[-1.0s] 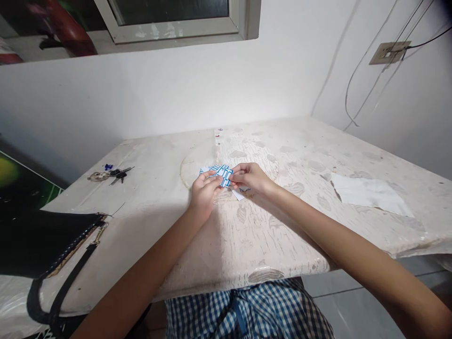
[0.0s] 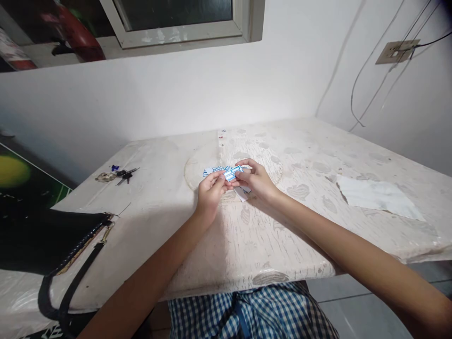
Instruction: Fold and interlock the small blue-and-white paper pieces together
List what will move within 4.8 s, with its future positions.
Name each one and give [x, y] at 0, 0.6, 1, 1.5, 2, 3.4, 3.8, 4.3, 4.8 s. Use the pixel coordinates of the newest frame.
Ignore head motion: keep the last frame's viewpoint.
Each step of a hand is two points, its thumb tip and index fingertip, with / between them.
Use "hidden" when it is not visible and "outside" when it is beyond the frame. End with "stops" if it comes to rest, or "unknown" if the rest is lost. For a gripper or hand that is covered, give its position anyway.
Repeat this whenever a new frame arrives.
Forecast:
stack of blue-and-white paper pieces: [231, 174] [231, 174] [231, 175] [231, 175] [232, 177] [235, 183] [238, 184] stops
left hand: [227, 175]/[226, 173] [228, 177]/[226, 173] [228, 177]/[226, 173] [229, 178]/[228, 174] [232, 181]/[231, 181] [236, 186]/[234, 185] [247, 193]/[241, 184] [248, 195]/[243, 182] [249, 196]/[244, 182]
right hand: [236, 174]/[238, 165] [235, 173]/[236, 165] [235, 174]/[236, 165] [233, 176]/[235, 171] [234, 177]/[235, 173] [242, 172]/[232, 169] [245, 175]/[233, 174] [242, 178]/[228, 178] [240, 180]/[229, 171]

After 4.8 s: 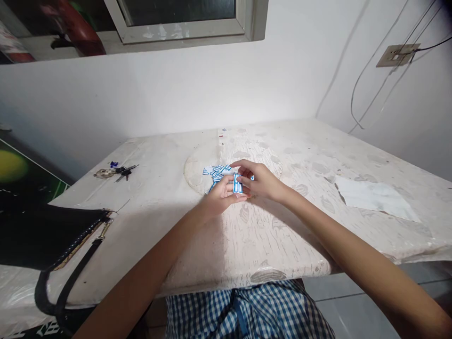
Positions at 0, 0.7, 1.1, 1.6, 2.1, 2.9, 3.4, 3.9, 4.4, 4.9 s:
stack of blue-and-white paper pieces: [238, 185] [220, 173] [230, 182] [238, 189] [237, 190] [229, 180] [232, 184] [235, 189] [232, 185] [220, 176]
blue-and-white paper piece: hidden [244, 175] [250, 167] hidden hidden hidden hidden hidden hidden hidden
left hand: [248, 195]/[244, 180] [225, 177]/[225, 175] [233, 185]/[233, 184] [240, 199]/[244, 184] [241, 197]/[243, 186] [231, 187]/[228, 176] [234, 191]/[235, 182] [239, 198]/[243, 182] [236, 191]/[238, 182] [224, 186]/[224, 174]
right hand: [240, 178]/[229, 169] [248, 181]/[243, 182] [254, 162]/[246, 162] [241, 180]/[233, 182] [243, 182]/[232, 185] [249, 178]/[244, 176] [250, 171]/[244, 167] [237, 185]/[231, 183] [239, 179]/[231, 169] [247, 192]/[244, 192]

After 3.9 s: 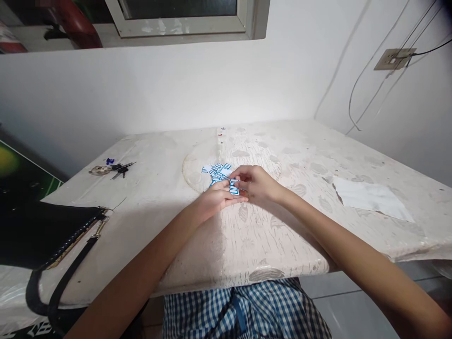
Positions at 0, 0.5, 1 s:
stack of blue-and-white paper pieces: [234, 187] [231, 184] [219, 175]
left hand: [238, 197]/[242, 181] [235, 190]/[237, 181] [223, 185]/[223, 173]
right hand: [236, 184]/[229, 181] [239, 178]/[230, 168] [246, 191]/[242, 191]

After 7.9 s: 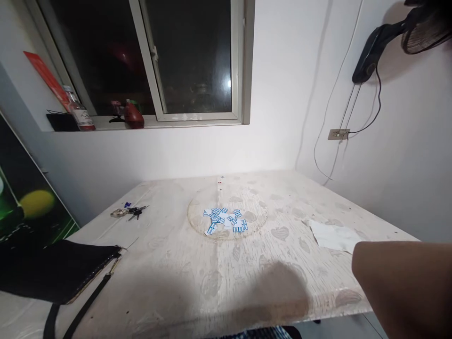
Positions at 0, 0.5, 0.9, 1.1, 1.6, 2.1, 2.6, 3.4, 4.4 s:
stack of blue-and-white paper pieces: hidden hidden hidden [231, 186] [230, 214] [229, 212] [229, 217] [218, 210] [227, 220]

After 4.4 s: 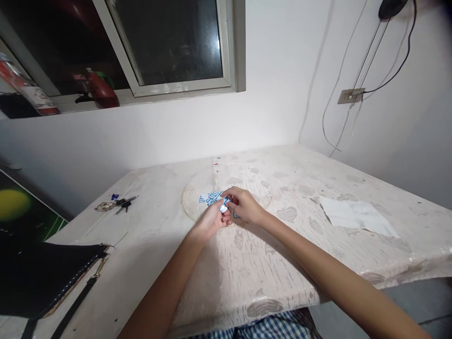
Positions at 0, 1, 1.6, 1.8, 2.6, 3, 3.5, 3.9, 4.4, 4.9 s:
stack of blue-and-white paper pieces: [224, 206] [212, 199] [214, 199] [215, 202] [223, 210] [220, 210] [215, 203] [214, 203] [214, 204] [218, 205]
left hand: [226, 199]/[229, 204] [213, 198]/[209, 201] [214, 197]/[212, 201] [216, 198]/[214, 200] [225, 203]/[225, 200] [223, 202]/[223, 201] [215, 197]/[214, 201] [215, 198]/[214, 200] [214, 198]/[214, 200] [218, 199]/[218, 202]
right hand: [230, 203]/[220, 197] [237, 200]/[233, 193] [240, 195]/[233, 189] [239, 189]/[232, 181] [223, 201]/[222, 199] [223, 203]/[224, 203] [239, 191]/[236, 186] [237, 197]/[235, 185] [238, 195]/[234, 188] [242, 191]/[237, 190]

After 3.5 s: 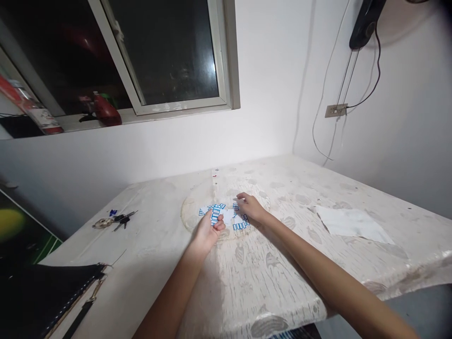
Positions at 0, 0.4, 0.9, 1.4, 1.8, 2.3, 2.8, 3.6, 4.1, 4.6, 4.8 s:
stack of blue-and-white paper pieces: [215, 216] [215, 216] [215, 217] [219, 217] [222, 221] [225, 224] [224, 222] [225, 210] [225, 212] [228, 207] [229, 209]
blue-and-white paper piece: hidden hidden [236, 204] [231, 207] [226, 211] hidden hidden hidden hidden hidden hidden
left hand: [216, 210]/[215, 214] [215, 211]/[214, 213] [215, 211]/[214, 213] [218, 212]/[219, 215] [223, 213]/[225, 213] [227, 215]/[229, 214] [228, 213]/[228, 218] [220, 202]/[227, 212] [220, 204]/[224, 213] [237, 212]/[228, 201] [239, 213]/[231, 204]
right hand: [239, 203]/[236, 198] [237, 209]/[235, 197] [238, 207]/[234, 200] [242, 202]/[237, 202] [233, 204]/[226, 208] [228, 218]/[220, 217] [229, 216]/[223, 205] [228, 207]/[224, 203] [229, 212]/[221, 208] [233, 208]/[231, 201] [234, 210]/[232, 201]

